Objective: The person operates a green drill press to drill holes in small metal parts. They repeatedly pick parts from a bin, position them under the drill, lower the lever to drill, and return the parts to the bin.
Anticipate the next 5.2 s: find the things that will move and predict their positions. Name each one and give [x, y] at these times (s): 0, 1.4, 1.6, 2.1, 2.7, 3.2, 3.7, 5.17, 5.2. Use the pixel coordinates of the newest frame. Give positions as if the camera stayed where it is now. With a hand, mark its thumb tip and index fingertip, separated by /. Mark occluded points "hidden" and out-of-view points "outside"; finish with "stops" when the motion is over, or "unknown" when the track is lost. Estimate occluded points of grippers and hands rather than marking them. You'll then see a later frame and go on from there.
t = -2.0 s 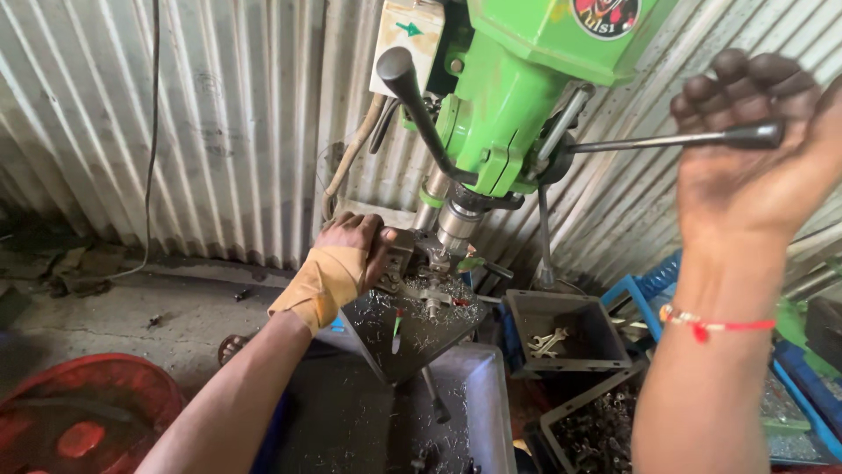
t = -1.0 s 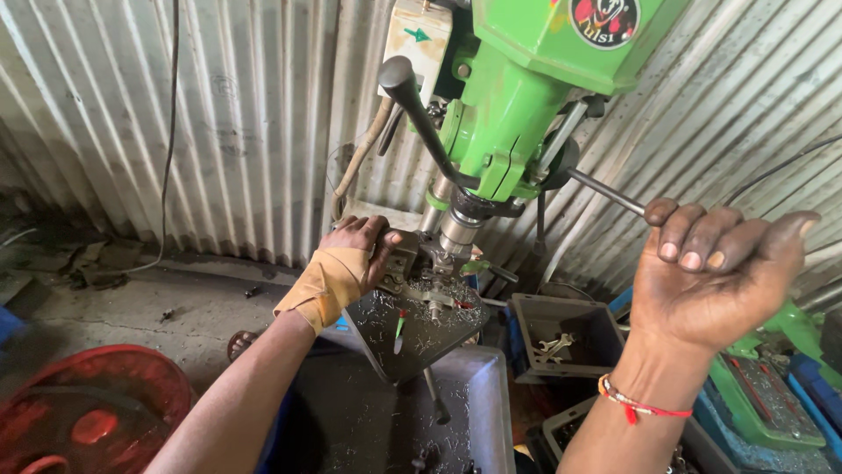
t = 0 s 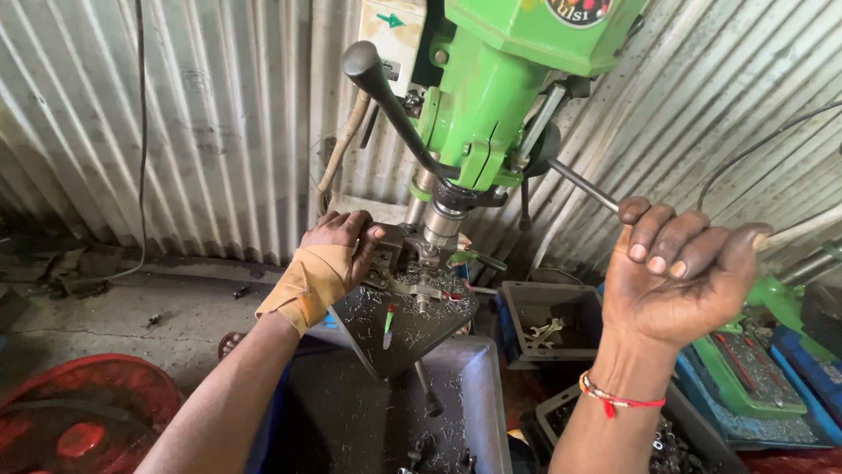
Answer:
drill press feed lever with black knob: [601, 199] [667, 95] stops
metal toggle clamp: [397, 286] [348, 264] stops
small dark metal part: hidden [453, 251] [448, 305] hidden hidden hidden hidden hidden hidden
handful of small metal parts: hidden hidden hidden hidden [435, 443] [412, 430] [410, 437] [401, 254] [392, 253]
left hand: [378, 228]/[365, 224] [344, 374]/[335, 369] [346, 387]/[336, 379] outside/[401, 430] [414, 444]/[422, 408] [358, 465]/[386, 421] [389, 434]/[390, 430] [352, 439]/[358, 431] [353, 438]/[357, 431]
right hand: [766, 237]/[673, 285] [478, 249]/[460, 248] [470, 294]/[457, 296] [423, 468]/[430, 431] outside/[427, 453] outside/[397, 429] [391, 457]/[376, 427] [402, 260]/[417, 234] [408, 266]/[422, 243]

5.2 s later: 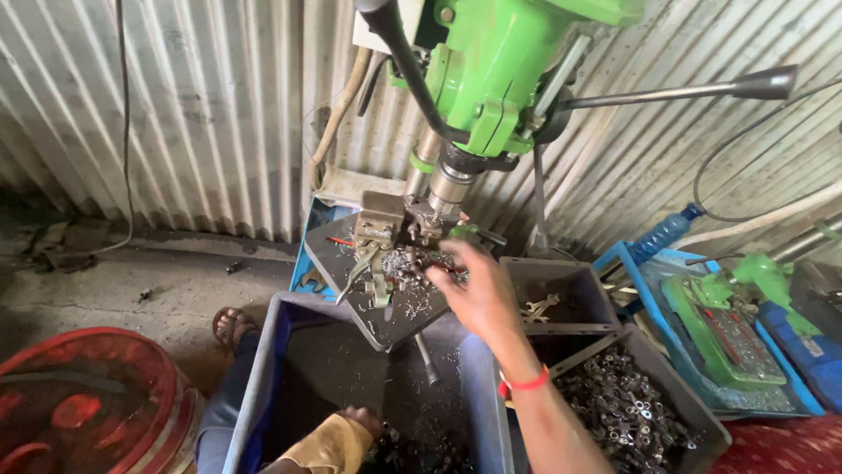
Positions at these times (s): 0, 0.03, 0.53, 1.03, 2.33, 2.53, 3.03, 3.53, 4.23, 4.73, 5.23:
handful of small metal parts: hidden hidden [471, 455] [451, 303] [408, 273] [408, 273] [408, 273] [408, 273] hidden hidden hidden
handful of small metal parts: hidden hidden hidden hidden hidden hidden [410, 433] [478, 429] [453, 280] [409, 279] hidden
handful of small metal parts: hidden hidden hidden hidden hidden hidden hidden [437, 451] [430, 440] [444, 372] [415, 277]
left hand: [373, 436]/[377, 428] [373, 436]/[376, 427] [455, 448]/[480, 424] [405, 369]/[417, 311] [367, 436]/[400, 394] [386, 440]/[387, 433] [391, 445]/[397, 435] outside/[432, 466] [416, 444]/[438, 424] [430, 404]/[461, 379] [405, 293]/[417, 283]
right hand: [427, 268]/[440, 242] [432, 274]/[445, 250] [491, 399]/[451, 395] [480, 269]/[456, 276] [421, 461]/[431, 421] [412, 441]/[402, 420] [407, 431]/[393, 421] [470, 444]/[471, 428] [449, 286]/[450, 270] [501, 367]/[501, 354] [458, 300]/[461, 282]

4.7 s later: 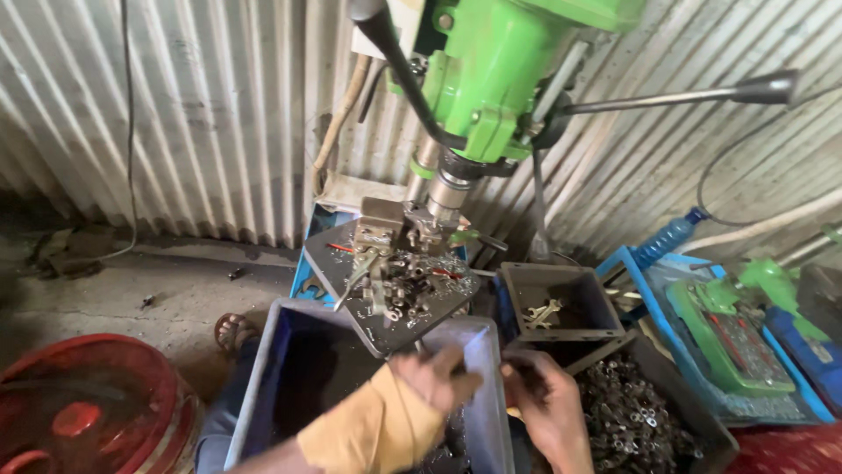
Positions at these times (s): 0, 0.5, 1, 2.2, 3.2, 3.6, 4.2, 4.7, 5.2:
drill press feed lever with black knob: [671, 99] [671, 99] [671, 99] [677, 91] [628, 158] [622, 165] [613, 175] [593, 198] [663, 101]
metal toggle clamp: [367, 273] hidden hidden [398, 260] [397, 262] stops
handful of small metal parts: [447, 378] [417, 281] [415, 295] hidden hidden hidden hidden hidden hidden
small dark metal part: hidden hidden [488, 266] [429, 242] [429, 242] [429, 242] [429, 242] [429, 242] [437, 247]
left hand: [432, 410]/[464, 385] [407, 297]/[419, 287] [393, 279]/[401, 256] [393, 203]/[378, 198] [388, 202]/[373, 201] [389, 202]/[374, 199] [387, 205]/[372, 202] [386, 203]/[371, 201] [353, 242]/[342, 256]
right hand: [506, 372]/[505, 359] [460, 304]/[464, 285] [472, 270]/[478, 257] outside/[800, 96] [822, 187]/[723, 242] [806, 201]/[709, 247] [787, 222]/[690, 267] [716, 251]/[643, 282] [435, 257]/[440, 241]

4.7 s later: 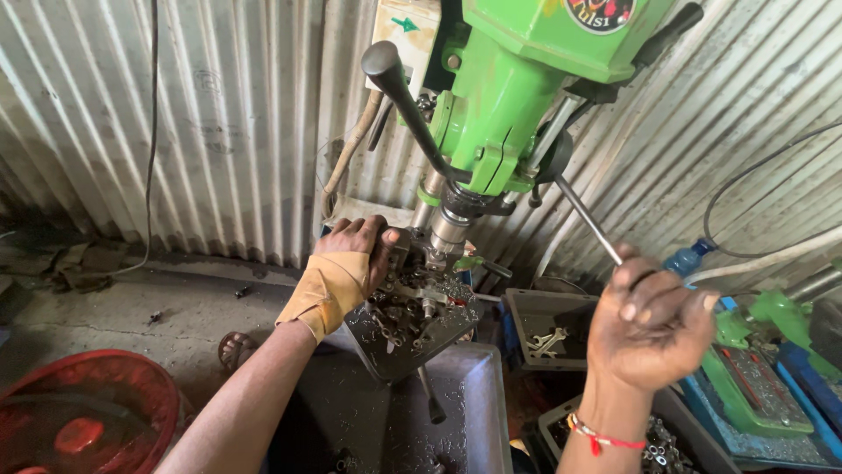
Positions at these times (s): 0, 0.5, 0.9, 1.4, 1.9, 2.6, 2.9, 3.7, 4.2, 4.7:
drill press feed lever with black knob: [599, 234] [665, 145] [665, 145] [665, 145] [665, 145] [665, 145] [665, 145] [665, 145] [632, 183] [624, 204]
metal toggle clamp: [401, 290] [400, 291] [387, 301] [385, 303] [389, 303] [390, 302] [391, 302] [405, 290] [405, 288] [402, 295]
small dark metal part: [434, 274] [444, 277] [501, 343] hidden hidden hidden hidden hidden hidden hidden
small dark metal part: hidden hidden hidden hidden [430, 306] [436, 305] [428, 287] [434, 274] stops
left hand: [396, 233]/[380, 229] [362, 269]/[351, 282] [361, 289]/[344, 303] [363, 287]/[345, 298] [366, 288]/[349, 299] [368, 287]/[351, 298] [366, 285]/[350, 297] [396, 239]/[385, 231] stops
right hand: [720, 293]/[648, 320] [441, 286]/[447, 270] [518, 356]/[519, 340] [428, 312]/[433, 292] [431, 328]/[432, 308] [446, 323]/[447, 294] [448, 288]/[441, 284] [814, 177]/[754, 167] [807, 207]/[728, 254] [803, 246]/[712, 293]

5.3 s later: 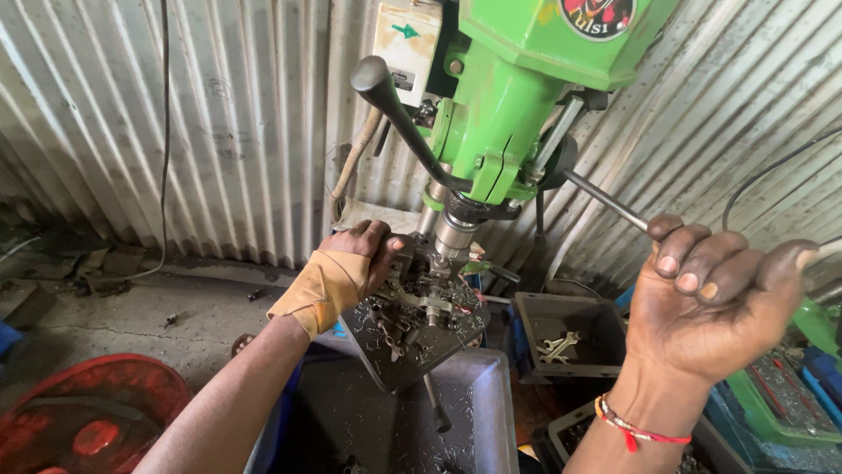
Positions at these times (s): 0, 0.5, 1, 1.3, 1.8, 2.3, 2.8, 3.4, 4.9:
drill press feed lever with black knob: [626, 215] [622, 219] [602, 239] [673, 148] [673, 148] [673, 148] [673, 148] [673, 148] [634, 216]
small dark metal part: [439, 279] [439, 279] [439, 279] [439, 279] [444, 298] hidden hidden hidden hidden
small dark metal part: hidden hidden hidden hidden hidden [468, 321] [443, 293] [440, 281] [440, 281]
left hand: [399, 241]/[384, 236] [398, 241]/[384, 236] [397, 241]/[384, 235] [385, 249]/[364, 235] [366, 292]/[350, 290] [372, 294]/[354, 291] [374, 295]/[358, 294] [401, 240]/[384, 223] [406, 240]/[390, 244]
right hand: [807, 270]/[708, 312] [799, 284]/[701, 326] [754, 306]/[663, 342] [554, 303]/[559, 291] [460, 312]/[453, 291] [456, 323]/[479, 307] [451, 302]/[445, 293] [572, 280]/[573, 278] [766, 264]/[720, 283]

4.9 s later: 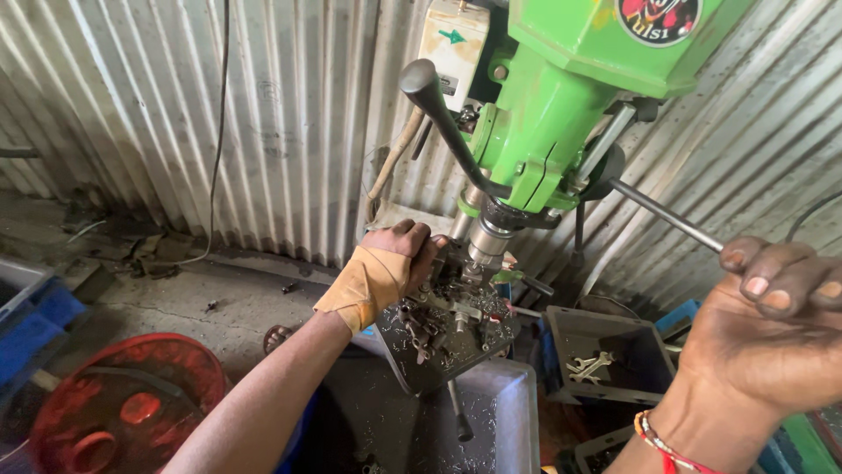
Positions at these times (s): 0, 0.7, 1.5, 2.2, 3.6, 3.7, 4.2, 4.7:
drill press feed lever with black knob: [687, 229] [682, 240] [647, 256] [731, 161] stops
small dark metal part: [472, 286] [472, 286] [472, 286] [486, 305] hidden hidden hidden hidden
left hand: [440, 242]/[424, 245] [440, 242]/[423, 245] [438, 242]/[422, 242] [414, 272]/[386, 228] [415, 294]/[388, 264] stops
right hand: [841, 290]/[784, 308] outside/[778, 337] [823, 345]/[737, 363] [486, 312]/[494, 296] [592, 386]/[621, 372] [518, 351]/[547, 337] [477, 310]/[484, 290] [478, 301]/[492, 290]

